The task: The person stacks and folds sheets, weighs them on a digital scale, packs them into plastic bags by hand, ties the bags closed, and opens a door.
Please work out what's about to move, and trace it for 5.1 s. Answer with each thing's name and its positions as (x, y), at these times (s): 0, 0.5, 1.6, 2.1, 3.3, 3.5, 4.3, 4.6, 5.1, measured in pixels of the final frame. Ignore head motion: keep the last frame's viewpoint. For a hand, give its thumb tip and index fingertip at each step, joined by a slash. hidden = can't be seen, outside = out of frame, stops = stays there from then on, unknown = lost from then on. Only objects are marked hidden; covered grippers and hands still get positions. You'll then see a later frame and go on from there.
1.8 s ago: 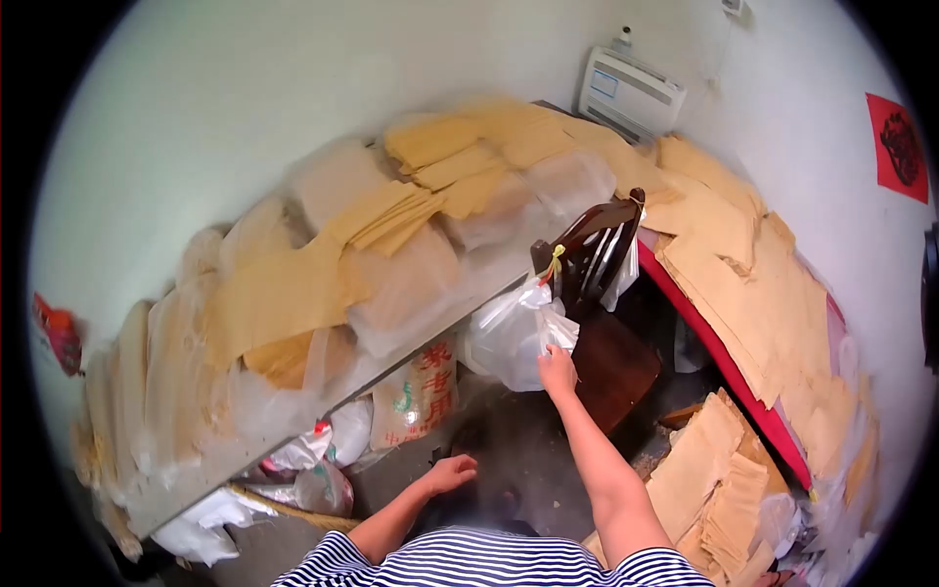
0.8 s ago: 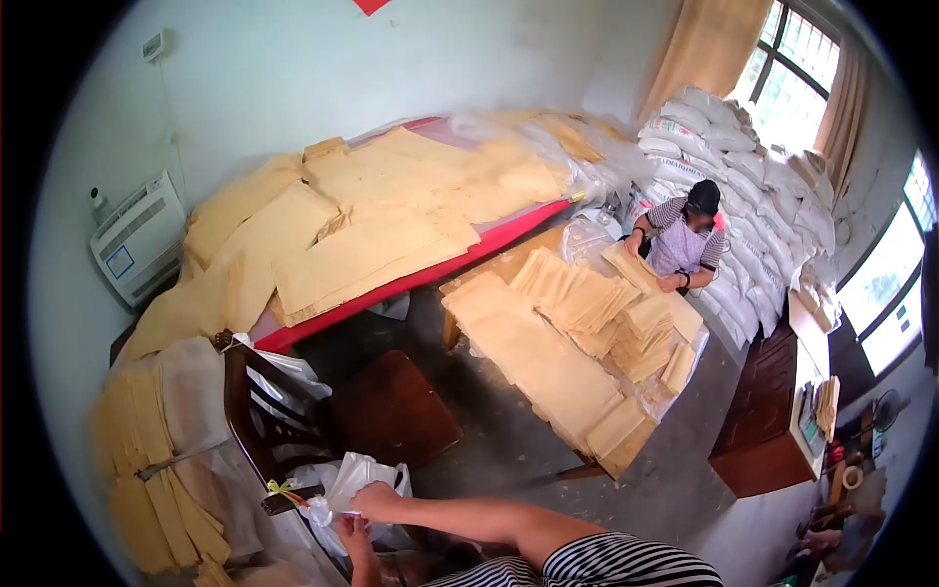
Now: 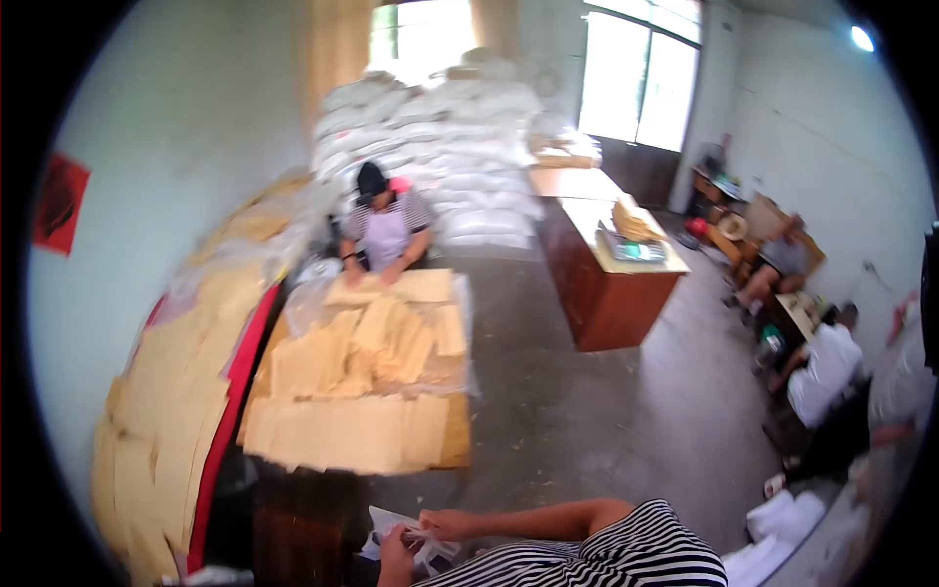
clear plastic bag: (411, 539) (448, 464) (582, 367) (603, 327) (638, 259) (649, 262) (639, 250) (633, 247) (645, 259)
left hand: (410, 531)/(412, 530) (469, 456)/(473, 462) (601, 354)/(605, 360) (617, 325)/(618, 328) (645, 267)/(646, 267) (653, 269)/(654, 269) (650, 251)/(649, 255) (643, 246)/(645, 251) (596, 253)/(593, 255)
right hand: (431, 533)/(426, 528) (475, 478)/(483, 467) (612, 377)/(614, 384) (618, 326)/(621, 330) (652, 263)/(653, 266) (660, 263)/(660, 266) (655, 252)/(659, 253) (651, 255)/(653, 256) (686, 258)/(684, 261)

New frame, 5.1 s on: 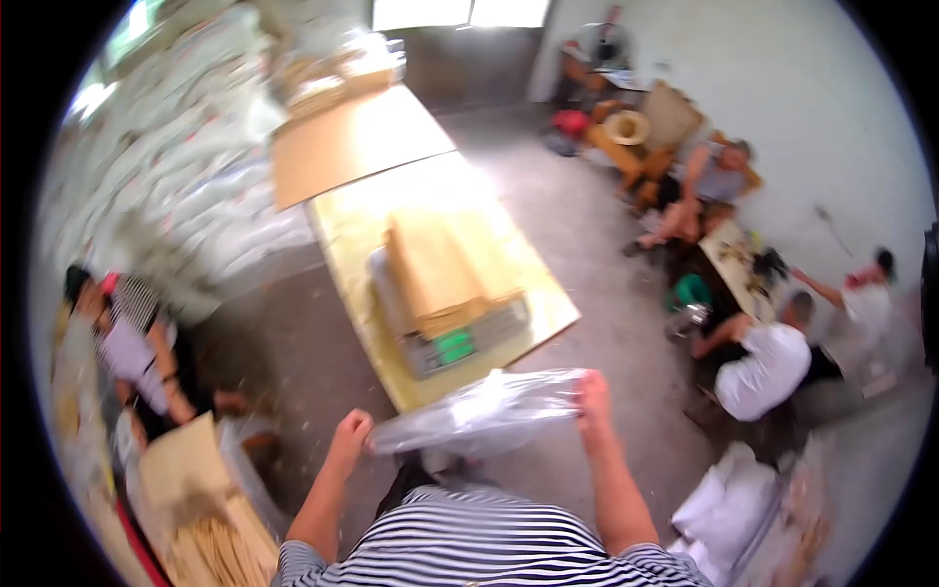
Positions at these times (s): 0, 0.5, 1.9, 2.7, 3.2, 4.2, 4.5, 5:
clear plastic bag: (481, 411) (457, 432) (430, 430) (470, 436) (470, 429) (435, 421) (390, 391) (402, 354)
left hand: (372, 423)/(369, 422) (426, 411)/(426, 402) (351, 412)/(346, 407) (389, 419)/(398, 411) (397, 404)/(402, 390) (348, 390)/(355, 379) (345, 319)/(331, 321) (425, 262)/(390, 257)
right hand: (580, 374)/(576, 384) (493, 435)/(488, 417) (515, 460)/(502, 451) (547, 454)/(542, 451) (537, 456)/(531, 449) (523, 430)/(518, 425) (537, 325)/(538, 321) (496, 259)/(517, 257)

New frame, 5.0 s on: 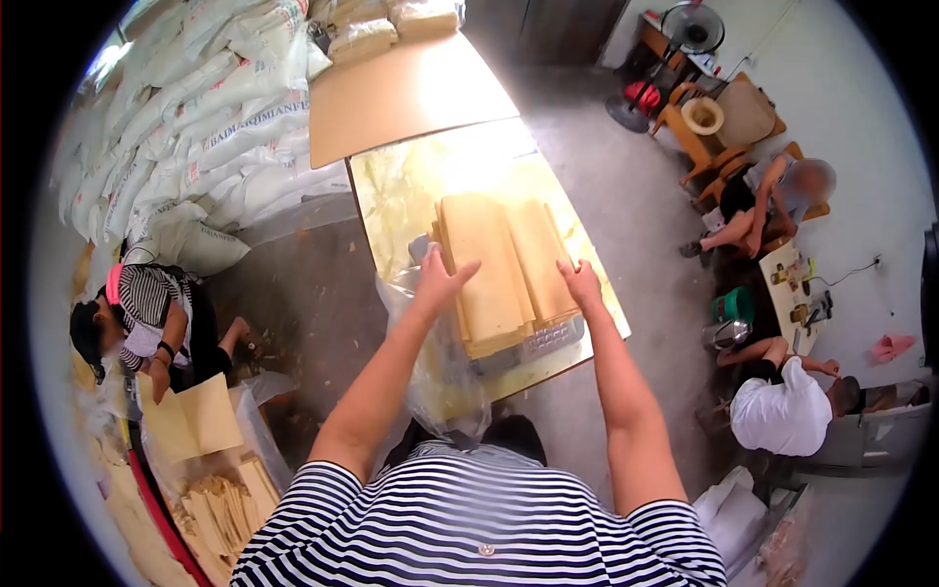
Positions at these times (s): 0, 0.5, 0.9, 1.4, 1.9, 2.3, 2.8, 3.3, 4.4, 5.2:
clear plastic bag: (437, 367) (428, 349) (419, 344) (413, 331) (412, 324) (396, 332) (398, 333) (396, 338) (404, 348) (372, 159)
bundle of folded tan sheets: (506, 269) (506, 268) (523, 260) (482, 275) (479, 278) (463, 296) (472, 293) (467, 295) (481, 287) (395, 292)
left hand: (476, 268)/(434, 249) (477, 280)/(436, 265) (477, 281)/(436, 267) (445, 266)/(438, 267) (463, 264)/(436, 263) (450, 287)/(430, 281) (457, 288)/(429, 280) (455, 292)/(422, 282) (419, 288)/(406, 266) (361, 143)/(414, 114)
right hand: (556, 264)/(579, 261) (543, 252)/(540, 253) (576, 236)/(567, 226) (495, 272)/(504, 247) (514, 242)/(500, 260) (487, 255)/(469, 274) (480, 272)/(479, 257) (488, 283)/(487, 258) (506, 267)/(484, 274) (425, 265)/(390, 268)

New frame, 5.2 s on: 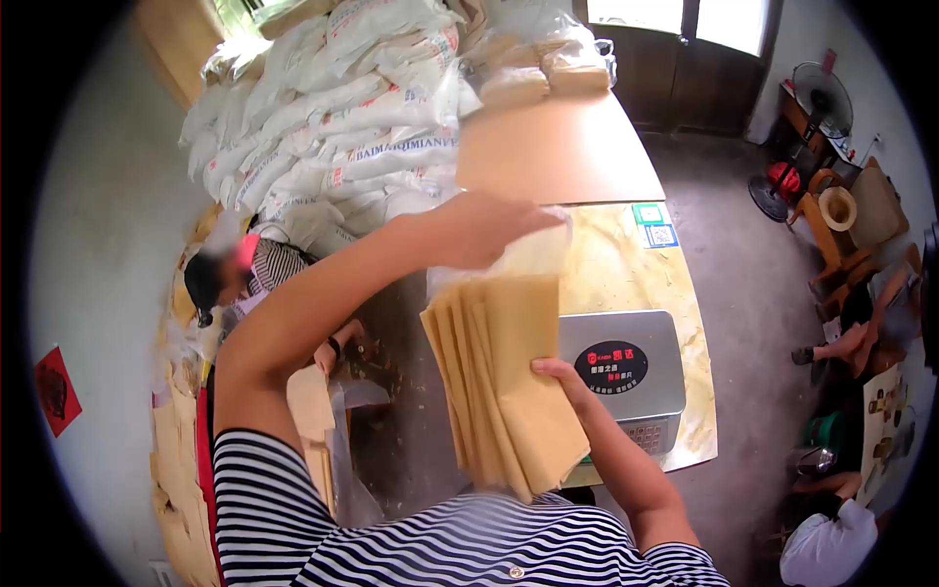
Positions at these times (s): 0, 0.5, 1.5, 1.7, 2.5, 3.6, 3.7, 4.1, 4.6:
clear plastic bag: (506, 257) (497, 240) (569, 320) (557, 342) (470, 203) (500, 209) (497, 207) (496, 171) (461, 149)
bundle of folded tan sheets: (503, 382) (525, 351) (581, 296) (565, 318) (468, 218) (502, 209) (500, 206) (495, 168) (458, 151)
left hand: (497, 238)/(555, 218) (407, 311)/(448, 289) (471, 441)/(485, 430) (402, 379)/(427, 326) (487, 120)/(497, 115) (461, 124)/(468, 121) (460, 124)/(468, 121) (469, 104)/(477, 101) (458, 127)/(464, 127)
right hand: (538, 366)/(506, 356) (566, 324)/(528, 320) (604, 295)/(597, 277) (577, 314)/(575, 294) (484, 223)/(491, 216) (527, 287)/(529, 261) (524, 287)/(524, 263) (564, 275)/(576, 268) (492, 151)/(511, 143)

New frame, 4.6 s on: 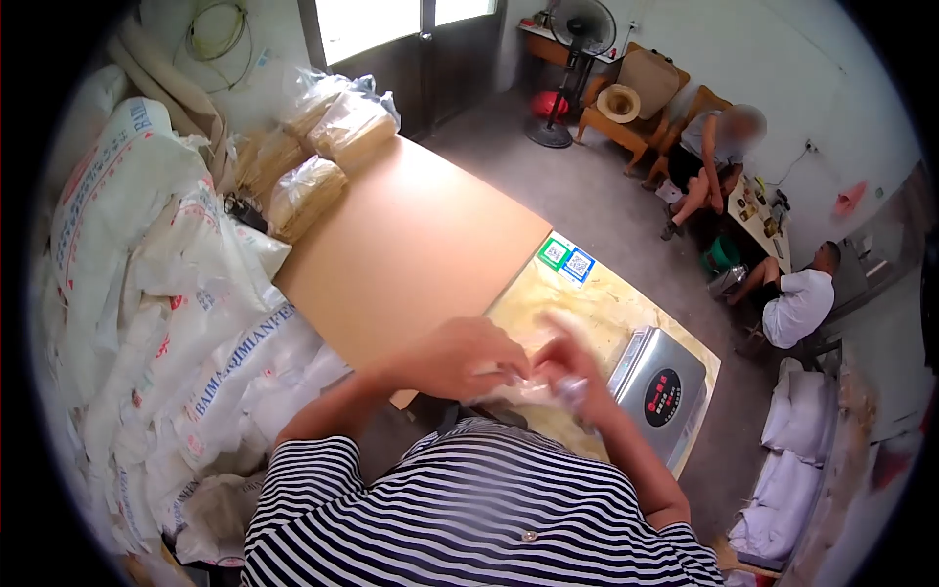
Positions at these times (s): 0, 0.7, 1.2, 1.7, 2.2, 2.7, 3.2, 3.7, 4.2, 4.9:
clear plastic bag: (528, 399) (514, 380) (492, 373) (508, 381) (515, 397) (507, 397) (521, 391) (511, 397) (511, 388) (502, 396)
bundle of folded tan sheets: (525, 404) (517, 388) (493, 376) (507, 386) (513, 401) (505, 401) (522, 396) (511, 398) (512, 391) (502, 397)
left hand: (506, 378)/(521, 373) (514, 354)/(521, 364) (546, 401)/(552, 402) (525, 349)/(540, 369) (526, 388)/(541, 374) (542, 390)/(557, 375) (489, 381)/(493, 380) (501, 376)/(496, 389) (519, 384)/(525, 390) (522, 392)/(530, 383)
right hand: (556, 367)/(549, 335) (576, 327)/(559, 332) (518, 325)/(507, 331) (540, 386)/(543, 384) (550, 364)/(545, 363) (546, 367)/(535, 367) (565, 351)/(562, 355) (533, 388)/(539, 391) (524, 378)/(524, 376) (531, 379)/(522, 373)

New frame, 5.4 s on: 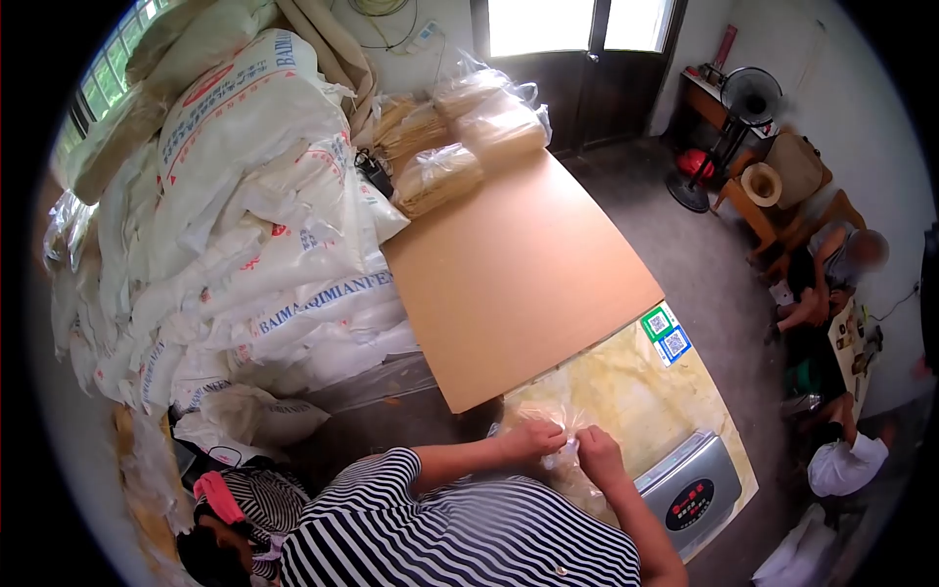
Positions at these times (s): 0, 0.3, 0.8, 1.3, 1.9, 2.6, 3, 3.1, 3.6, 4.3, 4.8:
clear plastic bag: (558, 443) (559, 438) (514, 334) (505, 305) hidden hidden hidden hidden hidden hidden hidden
bundle of folded tan sheets: (558, 446) (559, 441) (516, 336) (505, 309) hidden hidden hidden hidden hidden hidden hidden
left hand: (550, 449)/(557, 442) (559, 447)/(571, 435) (499, 329)/(504, 322) (492, 333)/(493, 303) outside outside outside outside outside outside outside
right hand: (581, 443)/(579, 443) (581, 447)/(579, 441) (630, 459)/(628, 455) (575, 519)/(578, 514) outside outside outside outside outside outside outside

